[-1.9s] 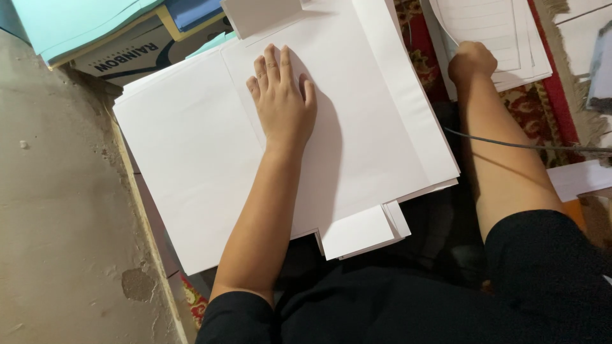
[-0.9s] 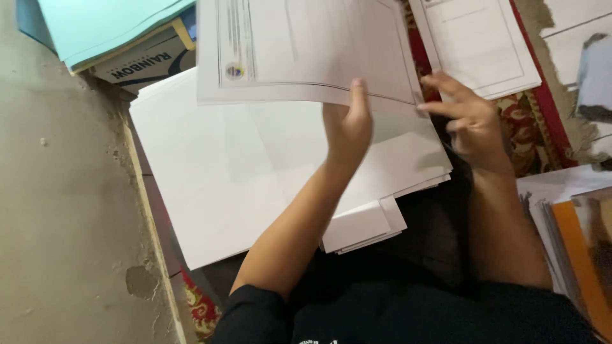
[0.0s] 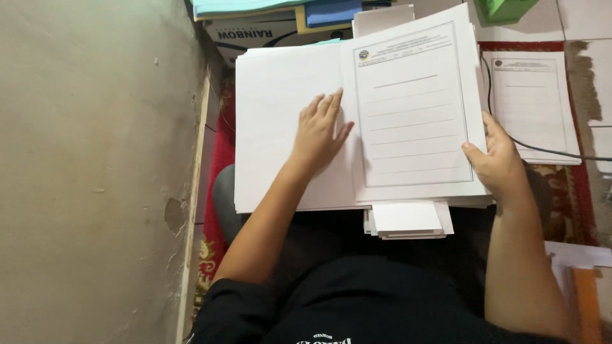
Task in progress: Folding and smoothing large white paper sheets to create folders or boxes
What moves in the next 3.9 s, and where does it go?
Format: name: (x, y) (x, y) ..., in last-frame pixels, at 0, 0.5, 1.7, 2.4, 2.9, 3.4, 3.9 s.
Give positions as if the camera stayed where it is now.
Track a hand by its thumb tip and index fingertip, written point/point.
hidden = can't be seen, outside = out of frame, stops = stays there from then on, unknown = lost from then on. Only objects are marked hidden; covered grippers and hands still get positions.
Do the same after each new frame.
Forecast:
white printed paper folder: (411, 107) (408, 114) (403, 115) (362, 125) (352, 125) (354, 127) (357, 128)
left hand: (351, 124)/(340, 90) (350, 136)/(345, 105) (352, 139)/(346, 104) (340, 135)/(343, 108) (199, 123)/(213, 115) (349, 105)/(354, 88) (344, 104)/(350, 90)
right hand: (465, 143)/(466, 113) (461, 143)/(470, 113) (452, 149)/(476, 112) (359, 172)/(352, 148) (347, 184)/(343, 154) (346, 179)/(346, 151) (393, 184)/(399, 149)

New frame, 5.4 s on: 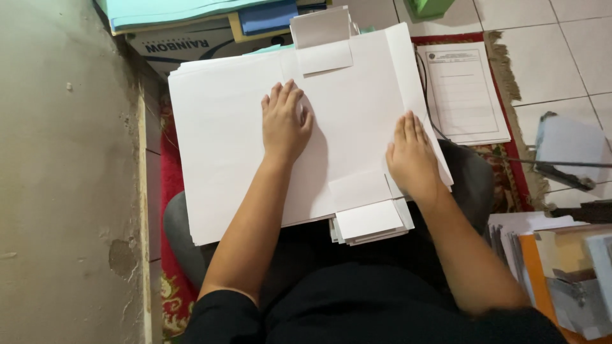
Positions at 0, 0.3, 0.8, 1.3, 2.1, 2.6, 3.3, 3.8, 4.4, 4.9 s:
left hand: (305, 112)/(302, 95) (312, 109)/(293, 82) (306, 104)/(286, 78) stops
right hand: (392, 146)/(401, 120) (377, 129)/(391, 99) (370, 98)/(385, 68) (363, 79)/(376, 46) (330, 224)/(323, 179) (377, 170)/(383, 139) (334, 133)/(345, 100) (315, 96)/(316, 91) (299, 77)/(306, 44) (282, 65)/(283, 34)

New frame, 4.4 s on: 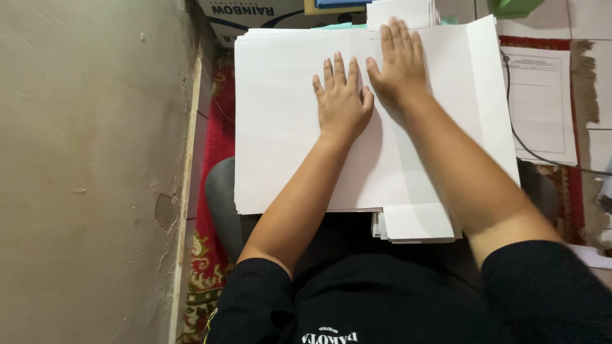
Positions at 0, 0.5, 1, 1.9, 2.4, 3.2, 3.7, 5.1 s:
left hand: (366, 90)/(354, 59) (366, 90)/(350, 57) (365, 88)/(350, 57) (367, 86)/(351, 55) (366, 85)/(351, 55) (374, 110)/(368, 80) (367, 89)/(363, 61) (359, 97)/(355, 66)
right hand: (370, 58)/(384, 24) (355, 42)/(361, 9) (377, 34)/(390, 9) (445, 113)/(463, 80) (439, 54)/(460, 23) (438, 82)/(458, 51) (438, 83)/(459, 51) (435, 151)/(459, 116)

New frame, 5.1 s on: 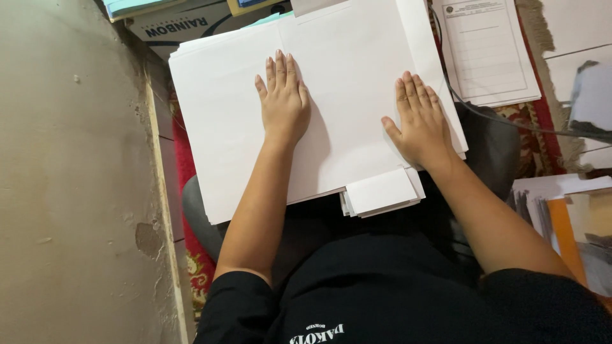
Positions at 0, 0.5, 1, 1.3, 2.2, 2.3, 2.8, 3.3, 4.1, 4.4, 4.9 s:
white printed paper folder: (311, 107) (311, 108) (305, 108) (305, 112) (309, 109) (308, 110) (317, 110) (314, 105) (317, 97) stops
left hand: (299, 85)/(288, 55) (299, 85)/(288, 56) (299, 86)/(287, 56) (294, 87)/(283, 56) (299, 33)/(278, 8) (301, 43)/(282, 18) (315, 74)/(300, 48) (346, 74)/(338, 45) (392, 68)/(381, 36) stops
right hand: (385, 119)/(399, 79) (383, 109)/(396, 69) (365, 25)/outside (366, 35)/outside (371, 48)/(387, 14) (371, 48)/(386, 14) (376, 66)/(391, 34) (410, 160)/(414, 123) (476, 96)/(485, 89) (466, 92)/(475, 84) (463, 89)/(478, 68)

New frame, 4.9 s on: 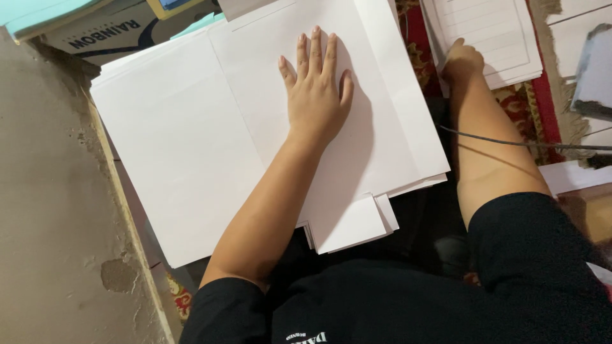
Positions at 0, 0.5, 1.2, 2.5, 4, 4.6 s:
white printed paper folder: (480, 27) (471, 32) (174, 77) (317, 105) (261, 129) (268, 121)
left hand: (346, 75)/(332, 36) (350, 71)/(343, 40) (86, 147)/(36, 116) (255, 158)/(236, 118) outside (258, 95)/(242, 64)
right hand: (447, 69)/(464, 43) (499, 6)/(504, 37) outside/(563, 212) (386, 152)/(398, 105) (267, 211)/(258, 165) (272, 200)/(266, 161)

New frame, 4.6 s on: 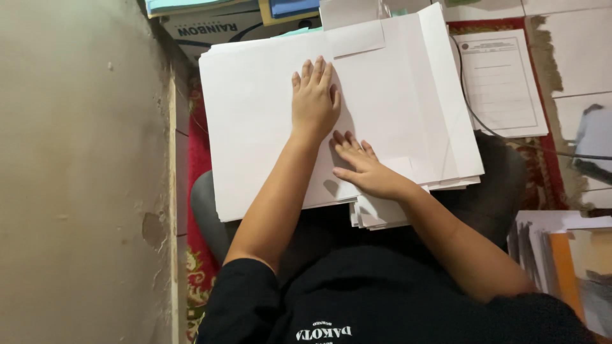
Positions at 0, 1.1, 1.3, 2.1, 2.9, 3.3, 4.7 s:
left hand: (335, 90)/(330, 64) (342, 94)/(331, 64) (340, 87)/(326, 58) (341, 85)/(322, 56) (342, 84)/(321, 55) (338, 82)/(319, 55) (331, 83)/(315, 57)
right hand: (335, 171)/(332, 141) (396, 46)/(412, 18) (397, 51)/(407, 19) (393, 47)/(402, 16) (406, 124)/(416, 85) (381, 53)/(400, 16) (343, 167)/(337, 131)

